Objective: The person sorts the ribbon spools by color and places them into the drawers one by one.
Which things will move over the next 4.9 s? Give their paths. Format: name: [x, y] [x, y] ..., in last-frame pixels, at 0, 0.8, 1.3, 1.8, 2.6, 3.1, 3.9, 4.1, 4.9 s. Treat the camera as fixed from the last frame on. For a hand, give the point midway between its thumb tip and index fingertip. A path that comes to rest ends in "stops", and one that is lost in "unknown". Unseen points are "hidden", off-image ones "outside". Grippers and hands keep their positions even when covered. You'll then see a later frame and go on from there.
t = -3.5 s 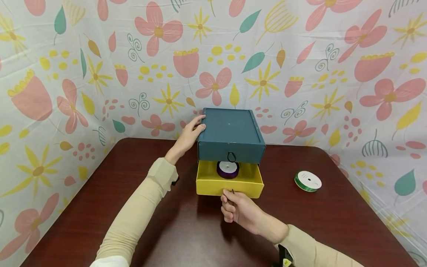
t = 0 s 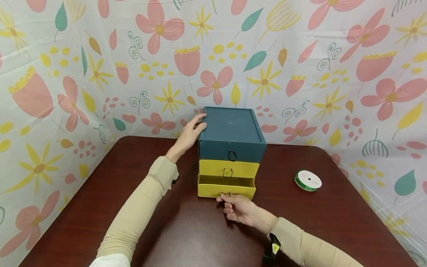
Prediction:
yellow drawer with black loop handle: [227, 188] [227, 194] [227, 198] [228, 201] stops
right hand: [226, 197] [227, 210] [227, 219] [228, 225] [229, 239] [269, 177] [306, 169] [306, 174] [303, 176]

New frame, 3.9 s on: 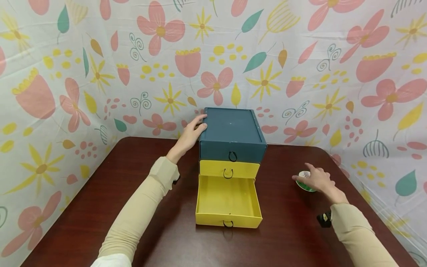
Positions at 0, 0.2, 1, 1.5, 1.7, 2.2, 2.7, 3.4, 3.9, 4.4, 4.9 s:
green ribbon spool: [308, 181] [308, 181] [303, 183] [296, 185] [292, 186] [278, 186] [263, 189] [237, 194] [230, 194] stops
right hand: [307, 170] [307, 174] [304, 177] [297, 180] [291, 181] [278, 181] [263, 187] [237, 194] [231, 194] stops

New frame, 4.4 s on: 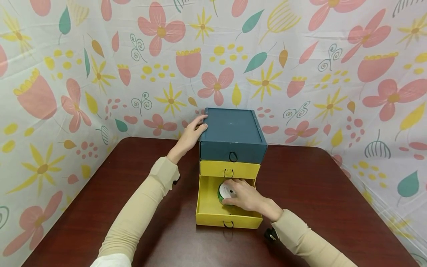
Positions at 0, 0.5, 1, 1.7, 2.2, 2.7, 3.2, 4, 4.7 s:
yellow drawer with black loop handle: [228, 204] [228, 204] [228, 204] [229, 203] [229, 202] [230, 199] [229, 197] [229, 191] [228, 186]
green ribbon spool: [230, 194] [230, 194] [230, 194] [230, 194] [230, 193] [230, 188] [230, 185] [229, 180] hidden
right hand: [229, 193] [230, 196] [225, 244] [228, 227] [229, 226] [230, 219] [230, 213] [229, 201] [228, 193]

